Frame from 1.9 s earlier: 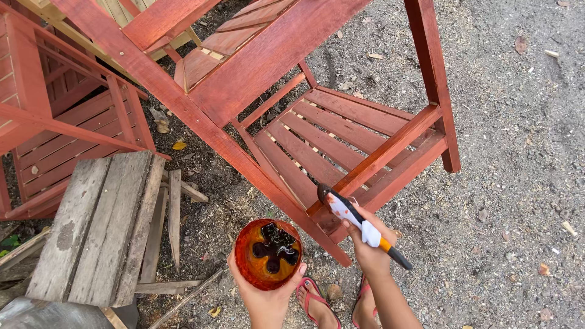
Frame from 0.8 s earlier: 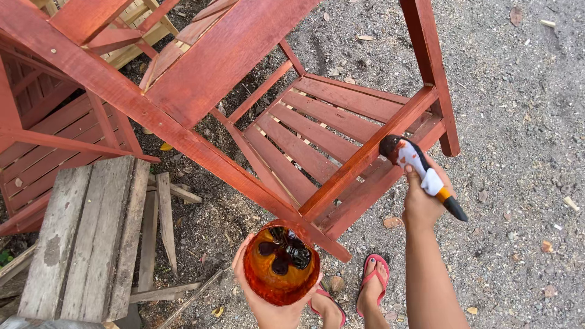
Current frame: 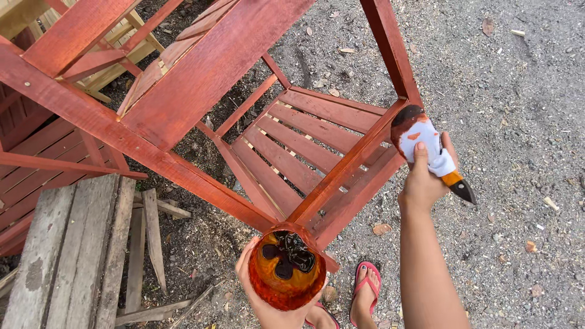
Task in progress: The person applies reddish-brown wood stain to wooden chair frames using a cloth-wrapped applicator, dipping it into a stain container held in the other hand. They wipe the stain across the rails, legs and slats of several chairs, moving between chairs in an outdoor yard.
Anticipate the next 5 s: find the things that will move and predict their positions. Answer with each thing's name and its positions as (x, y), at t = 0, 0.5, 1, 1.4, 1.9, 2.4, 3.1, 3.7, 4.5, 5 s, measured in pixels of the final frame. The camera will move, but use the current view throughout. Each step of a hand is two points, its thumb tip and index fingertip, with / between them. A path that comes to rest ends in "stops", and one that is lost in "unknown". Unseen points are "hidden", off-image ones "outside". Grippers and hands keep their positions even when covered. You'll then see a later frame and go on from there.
cut plastic bottle stain cup: (286, 268) (299, 254) (309, 236) (337, 221) (346, 193) (350, 158) (338, 159) (322, 178) (325, 191) (305, 203)
cloth-wrapped paintbrush: (430, 151) (381, 192) (382, 178) (439, 113) (441, 164) (436, 167) (436, 165) (417, 152) (447, 119) (403, 155)
left hand: (323, 283)/(252, 243) (336, 269)/(265, 226) (350, 243)/(274, 216) (374, 230)/(297, 203) (374, 203)/(309, 176) (379, 176)/(346, 145) (363, 175)/(309, 147) (353, 188)/(287, 171) (357, 200)/(288, 182) (342, 206)/(269, 197)
right hand: (417, 146)/(440, 136) (372, 181)/(384, 169) (369, 172)/(382, 157) (430, 105)/(446, 93) (420, 166)/(430, 137) (393, 176)/(392, 139) (405, 175)/(407, 150) (406, 153)/(415, 139) (433, 119)/(449, 106) (388, 160)/(392, 145)

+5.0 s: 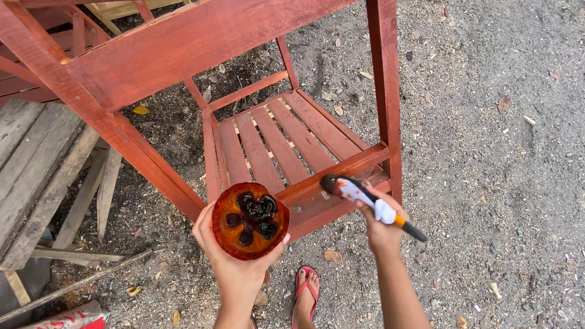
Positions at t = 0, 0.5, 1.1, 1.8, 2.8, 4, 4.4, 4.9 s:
cut plastic bottle stain cup: (250, 221) (196, 258) (147, 299) (139, 305) (132, 310) (195, 304) stops
cloth-wrapped paintbrush: (371, 205) (302, 234) (281, 243) (242, 190) (231, 235) (284, 295) (305, 253) (303, 267)
left hand: (285, 237)/(217, 202) (238, 267)/(158, 246) (191, 306)/(104, 288) (183, 313)/(95, 291) (175, 320)/(84, 296) (232, 310)/(156, 294) stops
right hand: (355, 204)/(365, 191) (286, 237)/(295, 222) (265, 243)/(277, 229) (233, 189)/(221, 176) (233, 232)/(214, 219) (283, 287)/(266, 280) (292, 250)/(297, 242) (292, 258)/(300, 253)

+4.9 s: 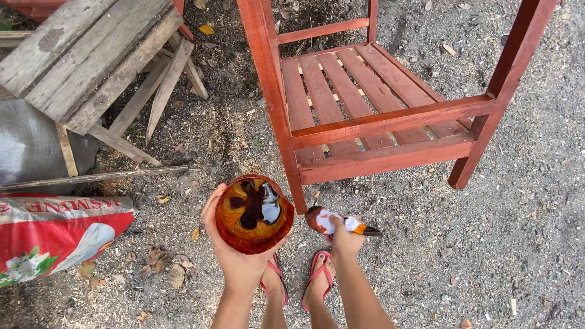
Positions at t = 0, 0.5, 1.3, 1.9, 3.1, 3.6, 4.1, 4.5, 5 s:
cut plastic bottle stain cup: (254, 214) (217, 222) (165, 233) (156, 236) (211, 218) (256, 210) (283, 212) (283, 194) (265, 205)
cloth-wrapped paintbrush: (341, 223) (317, 220) (285, 191) (298, 178) (308, 220) (316, 240) (335, 239) (382, 232) (360, 198)
left hand: (290, 231)/(222, 192) (254, 231)/(180, 208) (203, 237)/(121, 224) (197, 241)/(112, 225) (242, 231)/(175, 203) (283, 224)/(236, 196) (303, 225)/(274, 201) (308, 210)/(257, 181) (290, 218)/(237, 192)
right hand: (333, 211)/(341, 210) (310, 226)/(310, 204) (277, 209)/(276, 196) (286, 192)/(287, 190) (294, 227)/(291, 205) (283, 237)/(292, 209) (304, 234)/(314, 208) (359, 237)/(372, 213) (347, 201)/(354, 185)

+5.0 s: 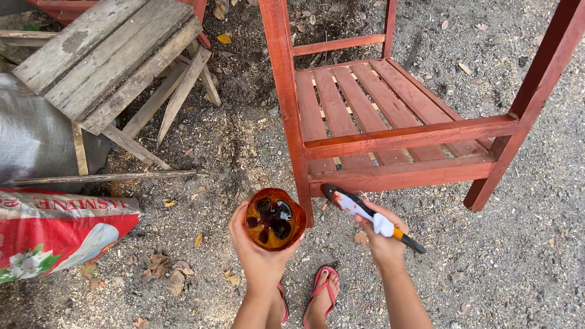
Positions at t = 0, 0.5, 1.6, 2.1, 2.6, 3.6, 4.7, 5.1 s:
cut plastic bottle stain cup: (274, 219) (263, 229) (267, 227) (272, 224) (269, 225) (295, 223) (316, 208) (338, 206)
cloth-wrapped paintbrush: (372, 217) (384, 220) (358, 218) (363, 217) (376, 210) (468, 229) (486, 219) (427, 241)
left hand: (299, 235)/(246, 205) (292, 245)/(236, 215) (297, 241)/(238, 211) (302, 239)/(244, 207) (301, 239)/(243, 208) (327, 247)/(270, 204) (350, 233)/(295, 187) (366, 238)/(319, 179)
right hand: (358, 219)/(366, 203) (368, 217)/(383, 206) (345, 220)/(350, 205) (345, 221)/(350, 204) (360, 212)/(369, 198) (460, 219)/(478, 217) (470, 209)/(489, 200) (418, 228)/(433, 224)

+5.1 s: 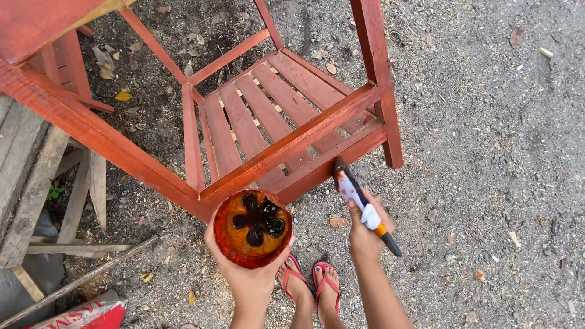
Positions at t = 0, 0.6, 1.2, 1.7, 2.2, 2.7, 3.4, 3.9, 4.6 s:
cut plastic bottle stain cup: (252, 228) (259, 220) (240, 224) (223, 228) (158, 244) (138, 258) (181, 244) (243, 202) (253, 176)
cloth-wrapped paintbrush: (366, 207) (381, 196) (365, 208) (361, 202) (311, 216) (303, 182) (276, 205) (342, 145) (324, 169)
left hand: (291, 244)/(223, 212) (296, 239)/(229, 195) (281, 239)/(209, 201) (265, 240)/(189, 211) (209, 246)/(119, 238) (186, 257)/(87, 256) (220, 246)/(133, 244) (278, 205)/(196, 196) (287, 182)/(212, 170)
right hand: (353, 200)/(365, 189) (373, 187)/(386, 183) (352, 205)/(364, 193) (347, 197)/(362, 186) (307, 218)/(296, 197) (310, 185)/(288, 171) (292, 208)/(265, 192) (353, 156)/(336, 138) (330, 175)/(313, 162)

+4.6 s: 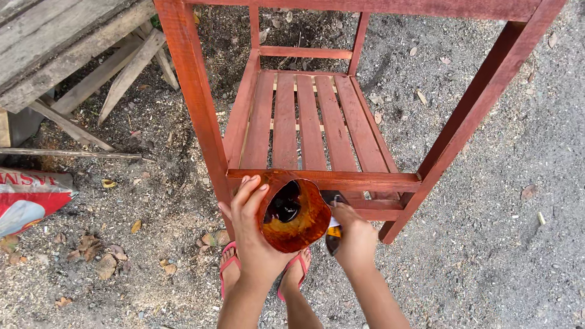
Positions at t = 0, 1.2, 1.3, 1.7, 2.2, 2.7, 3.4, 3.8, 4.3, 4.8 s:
cut plastic bottle stain cup: (291, 212) (311, 205) (307, 201) (266, 197) (188, 216) (182, 221) (183, 226) (183, 229) (188, 226) (192, 228)
cloth-wrapped paintbrush: (335, 222) (407, 234) (412, 233) (381, 225) (302, 201) (309, 201) (289, 207) (289, 203) (297, 201) (275, 210)
left hand: (311, 231)/(265, 189) (327, 219)/(317, 198) (320, 215)/(305, 189) (289, 208)/(245, 184) (218, 223)/(150, 212) (218, 226)/(145, 214) (216, 231)/(147, 216) (209, 235)/(144, 221) (217, 234)/(150, 219) (220, 234)/(151, 221)
right hand: (336, 230)/(330, 211) (366, 226)/(379, 215) (381, 227)/(395, 220) (374, 221)/(378, 212) (294, 194)/(299, 198) (295, 190)/(302, 193) (286, 195)/(289, 197) (281, 191)/(284, 194) (281, 199)/(292, 218) (283, 217)/(267, 199)

